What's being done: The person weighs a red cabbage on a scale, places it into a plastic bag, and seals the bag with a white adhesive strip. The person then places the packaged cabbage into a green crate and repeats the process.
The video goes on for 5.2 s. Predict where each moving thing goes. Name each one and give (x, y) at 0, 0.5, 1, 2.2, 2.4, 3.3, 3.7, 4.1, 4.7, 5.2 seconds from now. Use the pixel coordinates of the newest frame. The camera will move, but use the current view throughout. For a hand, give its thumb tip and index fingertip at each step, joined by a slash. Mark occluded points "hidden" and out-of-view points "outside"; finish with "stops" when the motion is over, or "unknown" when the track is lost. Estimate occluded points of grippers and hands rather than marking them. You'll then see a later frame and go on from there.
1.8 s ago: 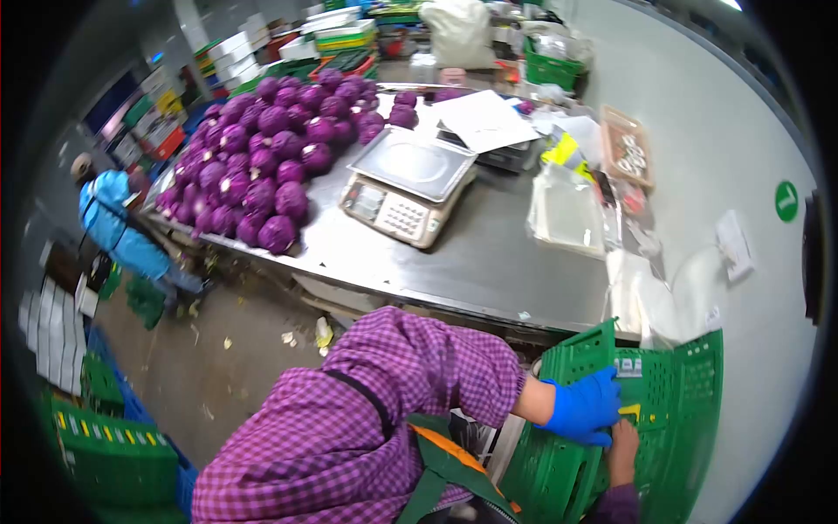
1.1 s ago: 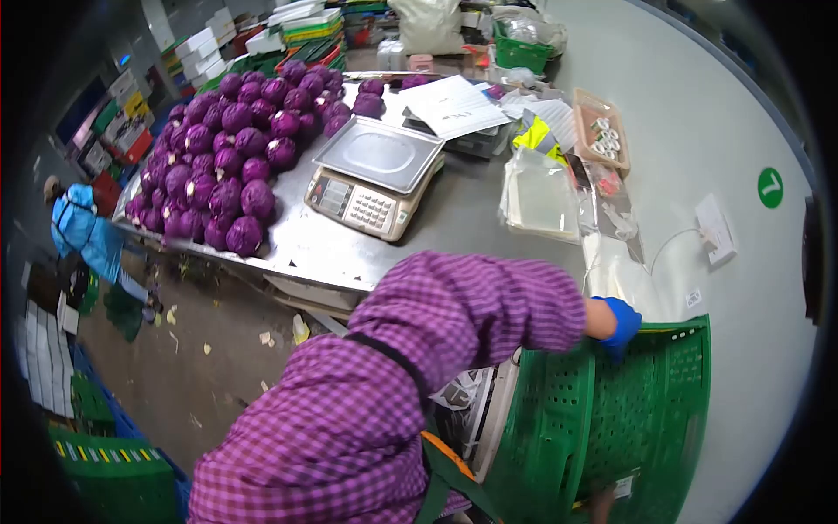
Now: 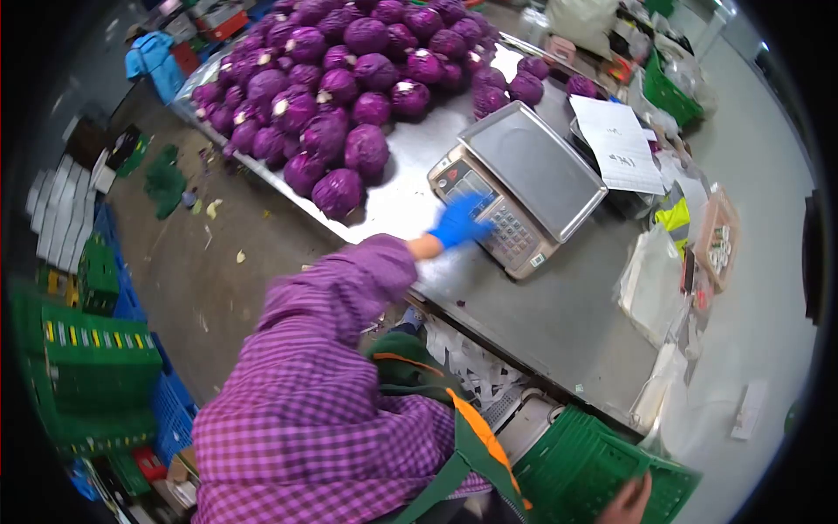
green plastic crate: (602, 478) (681, 228) stops
large red cabbage: (367, 151) (382, 146) (389, 152) (538, 143) (523, 138) (514, 143) (514, 143) hidden hidden hidden
left hand: (494, 227)/(488, 199) (380, 166)/(399, 120) (377, 164)/(399, 118) (547, 159)/(545, 116) (524, 153)/(515, 110) (209, 334)/(213, 335) (198, 289)/(202, 291) (174, 213)/(178, 215) (176, 179)/(180, 182) (172, 173)/(176, 176)
right hand: (632, 482)/(646, 474) (727, 236)/(713, 208) unknown

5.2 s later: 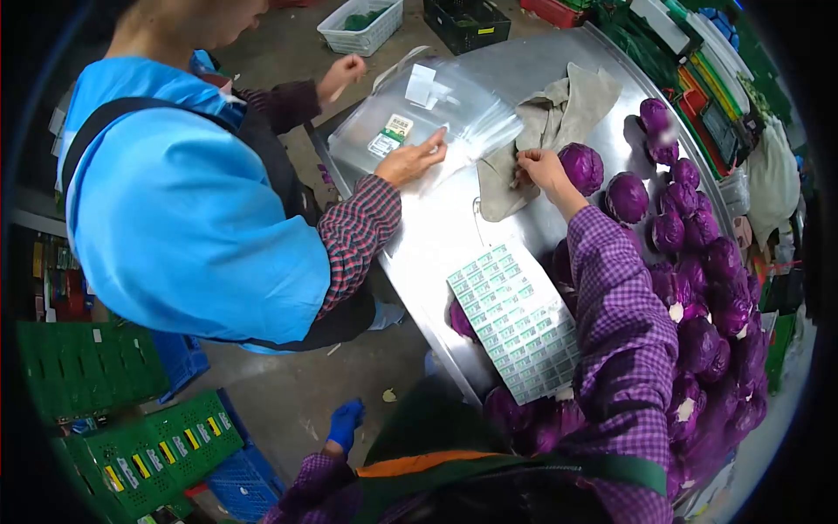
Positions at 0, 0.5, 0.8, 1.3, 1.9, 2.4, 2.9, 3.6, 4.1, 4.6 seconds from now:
stack of clear plastic bags: (432, 121) (432, 121) (443, 112) (438, 117) (428, 129) (422, 105) (642, 160) hidden outside outside
left hand: (356, 401)/(362, 399) (426, 302)/(397, 285) (425, 311)/(398, 296) (426, 313)/(400, 300) (429, 307)/(400, 294) (432, 303)/(407, 292) (455, 415)/(440, 371) unknown
right hand: (518, 158)/(515, 164) (508, 77)/(516, 83) (500, 67)/(509, 80) (495, 66)/(504, 87) (468, 107)/(489, 97) (456, 81)/(460, 79) (695, 80)/(686, 70) unknown

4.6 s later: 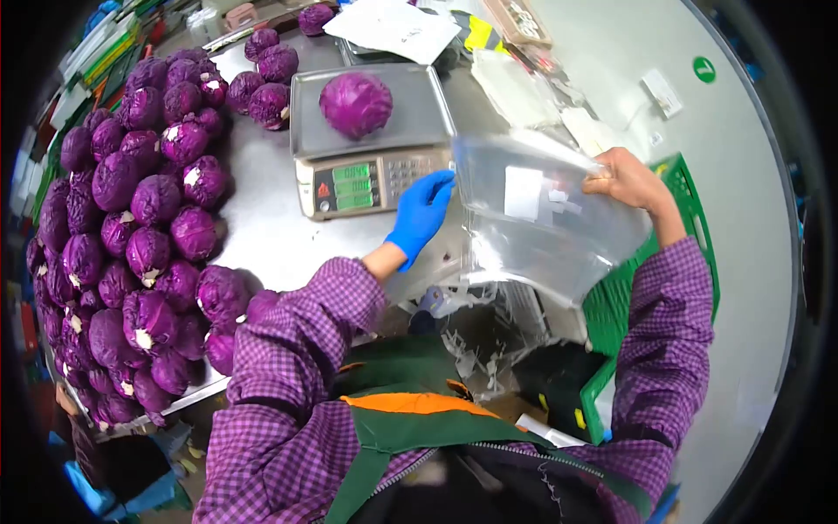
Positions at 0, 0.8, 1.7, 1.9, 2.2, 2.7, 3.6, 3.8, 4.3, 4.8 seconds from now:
large red cabbage: (355, 103) (355, 103) (354, 107) (352, 109) (352, 109) (352, 109) (348, 112) (387, 127) (492, 199) (546, 214)
stack of clear plastic bags: (543, 216) (488, 152) (481, 120) stops
clear labelled plastic bag: hidden hidden hidden (494, 119) (517, 124) (529, 194) (303, 147) (337, 162) (487, 210) (573, 214)
white adhesive backing strip: hidden hidden hidden hidden hidden hidden hidden (398, 105) (498, 155) (579, 209)
left hand: (451, 185)/(453, 171) (473, 143)/(468, 142) (358, 110)/(326, 102) (419, 142)/(404, 105) (503, 176)/(499, 138) (474, 200)/(496, 201) (318, 105)/(321, 96) (345, 112)/(352, 104) (484, 166)/(484, 158) (535, 175)/(536, 172)
right hand: (590, 191)/(596, 182) (500, 96)/(497, 97) (486, 149)/(486, 141) (509, 130)/(503, 130) (539, 159)/(527, 152) (514, 138)/(502, 136) (385, 91)/(380, 103) (421, 90)/(416, 93) (550, 170)/(537, 181) (605, 208)/(605, 206)

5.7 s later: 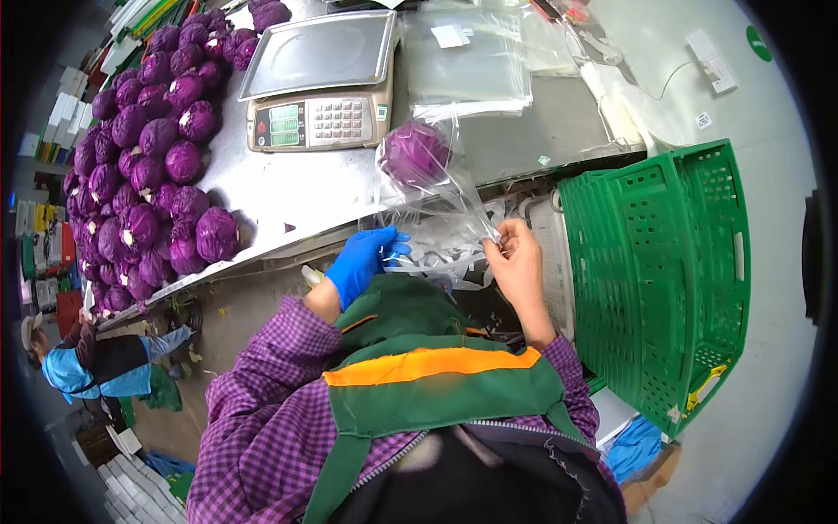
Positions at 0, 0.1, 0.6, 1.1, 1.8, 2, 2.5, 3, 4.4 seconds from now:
large red cabbage: (415, 155) (415, 155) (415, 155) (415, 155) (413, 157) (420, 166) (427, 166) (702, 189) hidden
clear labelled plastic bag: (426, 190) (426, 193) (406, 200) (412, 200) (383, 151) (395, 156) (410, 145) (700, 181) hidden
white adhesive backing strip: (436, 254) (433, 263) (389, 263) (599, 323) hidden hidden hidden hidden hidden
left hand: (392, 230)/(405, 238) (383, 236)/(397, 243) (384, 242)/(395, 244) (365, 270)/(368, 247) (351, 185)/(354, 167) (349, 155)/(355, 153) (407, 170)/(393, 116) (544, 132)/(548, 75) (250, 38)/(237, 34)
right hand: (491, 239)/(497, 234) (490, 243)/(500, 242) (398, 265)/(401, 257) (581, 308)/(574, 288) (417, 106)/(417, 113) (430, 110)/(436, 120) (424, 118)/(416, 123) (668, 164)/(658, 154) (450, 82)/(451, 83)

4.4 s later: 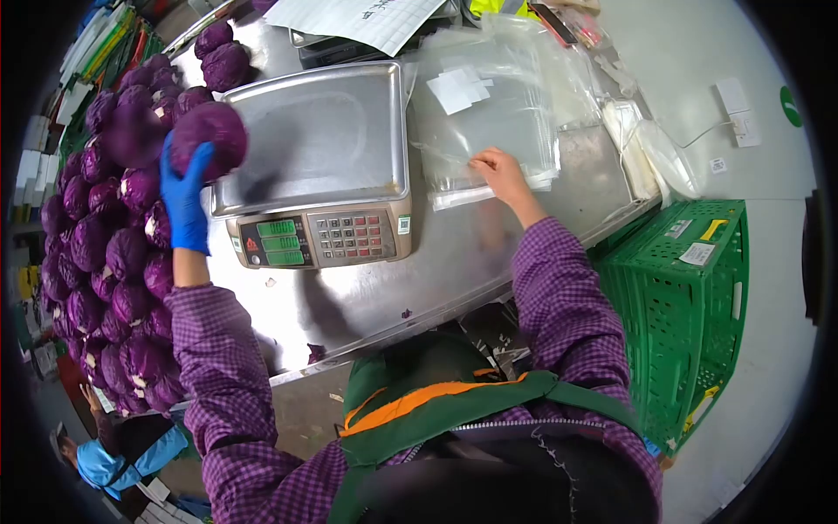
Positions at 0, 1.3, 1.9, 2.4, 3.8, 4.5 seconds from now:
small red cabbage: (209, 140) (193, 165) (205, 137) (279, 163) (463, 223) (463, 223)
clear labelled plastic bag: hidden (437, 250) (228, 182) (246, 188) (453, 218) (453, 218)
digital weighing scale: (314, 161) (314, 161) (314, 161) (314, 161) (305, 196) (265, 187)
left hand: (204, 147)/(183, 133) (259, 276)/(259, 248) (191, 201)/(185, 176) (222, 167)/(215, 145) (232, 262)/(242, 257) (279, 292)/(256, 277)
right hand: (475, 162)/(475, 161) (358, 213)/(348, 219) (256, 109)/(263, 105) (281, 101)/(283, 109) (387, 179)/(387, 171) (416, 215)/(404, 189)

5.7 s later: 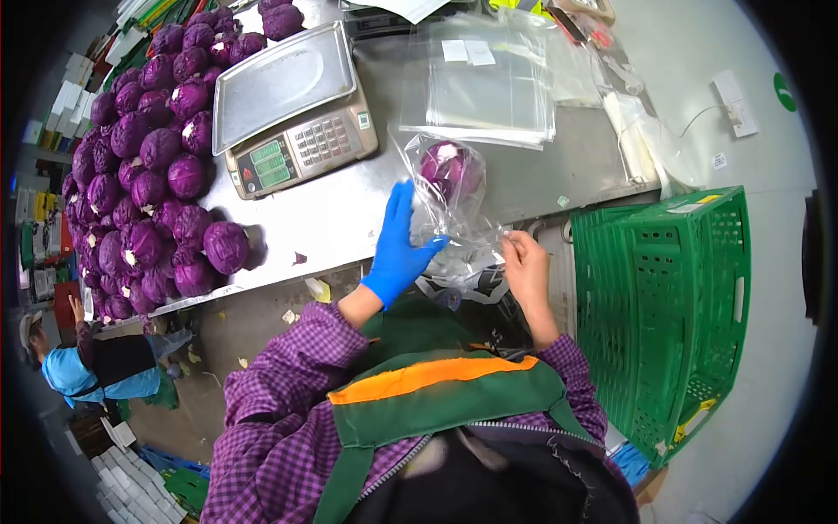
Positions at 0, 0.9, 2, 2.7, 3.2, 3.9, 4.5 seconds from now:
small red cabbage: (448, 170) (448, 170) (448, 170) (440, 191) (704, 239) hidden hidden
round red cabbage: (227, 246) (227, 246) (227, 246) (227, 246) (226, 247) (225, 248) (263, 78)
clear labelled plastic bag: (452, 210) (449, 257) (434, 204) (444, 195) (713, 246) hidden hidden
left hand: (427, 226)/(430, 206) (410, 317)/(422, 318) (376, 227)/(387, 233) (447, 218)/(438, 154) (626, 281)/(643, 212) (233, 235)/(201, 244) (274, 88)/(235, 69)
right hand: (501, 246)/(504, 238) (451, 343)/(449, 328) (485, 206)/(482, 197) (464, 173)/(458, 162) (706, 247)/(687, 216) (729, 218)/(730, 220) (448, 109)/(451, 107)

